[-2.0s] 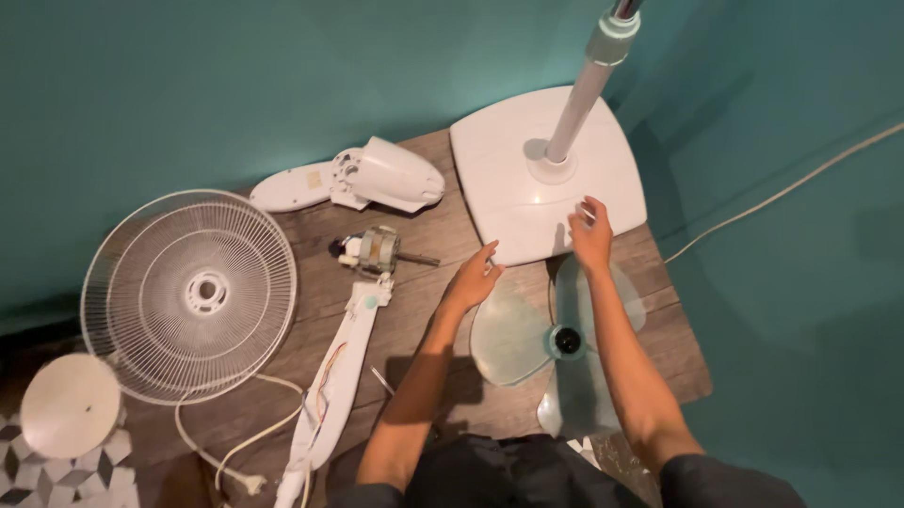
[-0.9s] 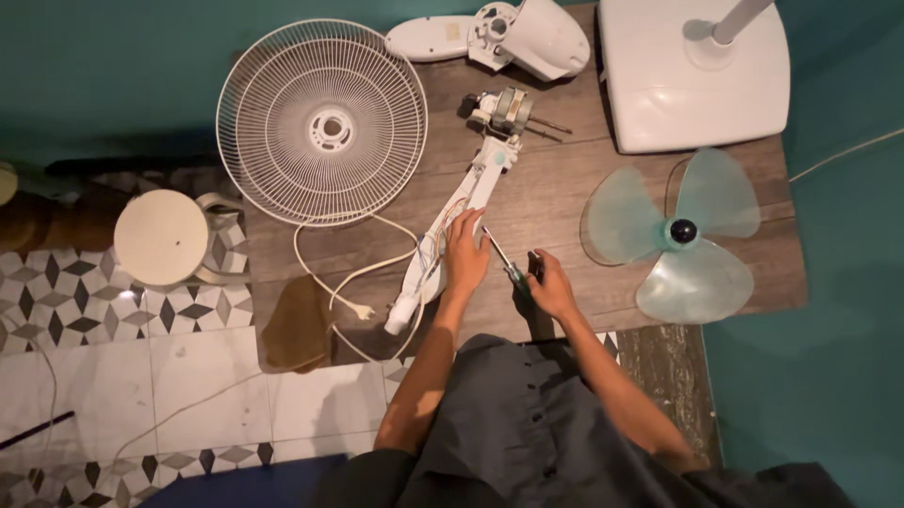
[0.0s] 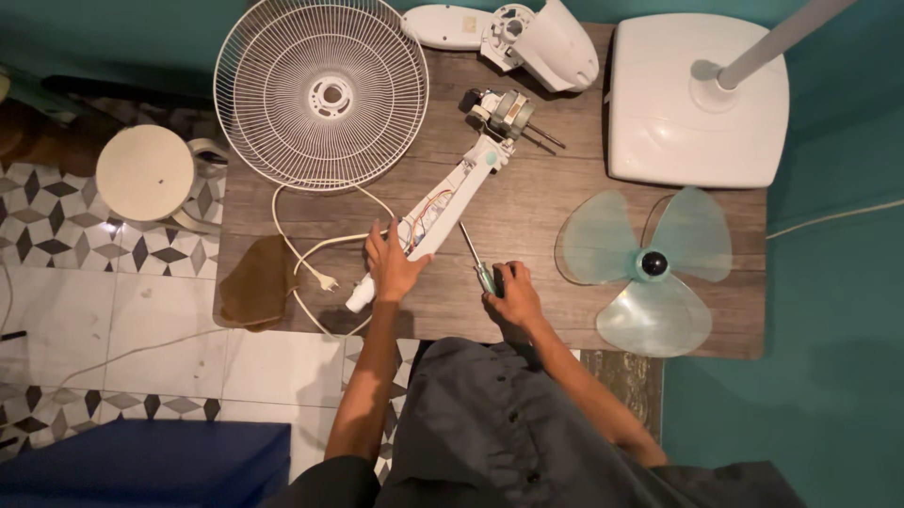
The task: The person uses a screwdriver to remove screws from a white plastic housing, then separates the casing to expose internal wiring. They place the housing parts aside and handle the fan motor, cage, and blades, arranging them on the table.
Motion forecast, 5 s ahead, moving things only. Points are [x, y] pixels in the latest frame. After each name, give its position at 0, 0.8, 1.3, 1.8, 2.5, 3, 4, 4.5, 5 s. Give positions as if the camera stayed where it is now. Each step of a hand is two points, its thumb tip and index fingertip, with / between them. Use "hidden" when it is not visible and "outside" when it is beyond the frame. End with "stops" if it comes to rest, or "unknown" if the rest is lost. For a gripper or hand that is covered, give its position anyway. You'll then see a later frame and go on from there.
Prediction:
fan motor with white neck and cord: [459, 190] [468, 177] [486, 148] [496, 110] stops
green-handled screwdriver: [479, 264] [500, 252] [511, 253] stops
white cup-shaped motor housing: [557, 47] [557, 47] [557, 47] [556, 16] [577, 42] [585, 58] [583, 60] [584, 64] [591, 71]
round white motor front plate: [510, 31] [510, 31] [510, 31] [511, 13] [535, 38] [553, 51] [555, 69] stops
long flat white neck cover: [449, 27] [449, 27] [449, 27] [449, 27] [449, 27] [449, 27] [472, 23] [474, 27] [469, 31]
left hand: [433, 257]/[394, 218] [454, 198]/[425, 160] [484, 110]/[460, 73] [497, 51]/[477, 19] [516, 45]/[506, 29] [527, 51]/[524, 26] [446, 56]/outside [452, 57]/[441, 2] [537, 80]/[526, 45]
right hand: [485, 297]/[496, 265] [516, 266]/[519, 254] [563, 132]/[567, 124] [543, 63]/outside [567, 78]/[617, 33] [566, 95]/[623, 60] [562, 92]/[619, 56] [562, 95]/[620, 59] [567, 99]/[626, 67]

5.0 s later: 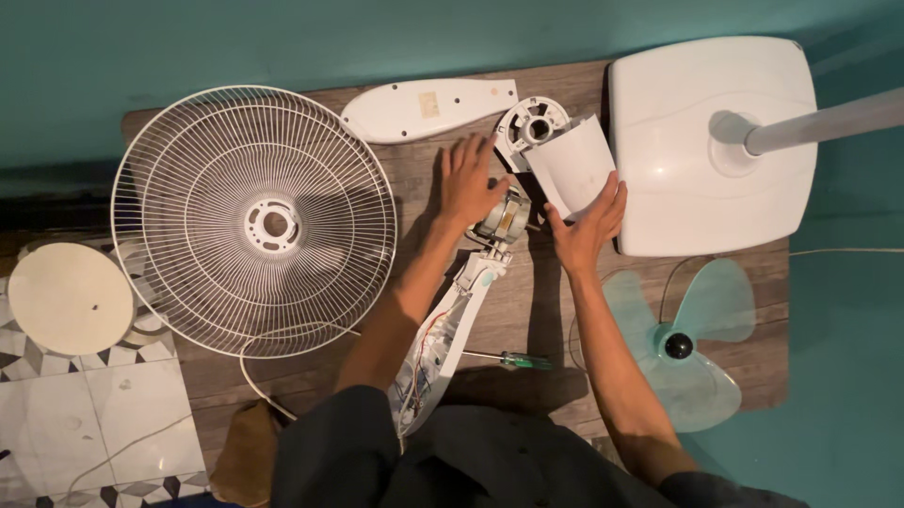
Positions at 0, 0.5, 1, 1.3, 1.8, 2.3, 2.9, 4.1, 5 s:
fan motor with white neck and cord: [469, 286] [465, 286] [441, 325] [438, 338] [434, 343] [434, 339] [436, 335] [436, 352] [449, 361]
white cup-shaped motor housing: [572, 168] [575, 180] [559, 175] [566, 186] [584, 224] [632, 274] [628, 320] [568, 332] [577, 339]
left hand: [507, 177]/[489, 133] [520, 240]/[501, 186] [502, 268]/[460, 214] [504, 282]/[454, 227] [496, 287]/[455, 226] [496, 285]/[456, 221] [494, 281]/[455, 216] [495, 290]/[454, 243] [480, 292]/[454, 234]
right hand: [546, 206]/[616, 175] [559, 220]/[621, 189] [532, 212]/[597, 162] [538, 222]/[599, 166] [560, 260]/[639, 216] [586, 302]/[684, 279] [576, 346]/[667, 323] [536, 360]/[588, 325] [543, 365]/[599, 330]

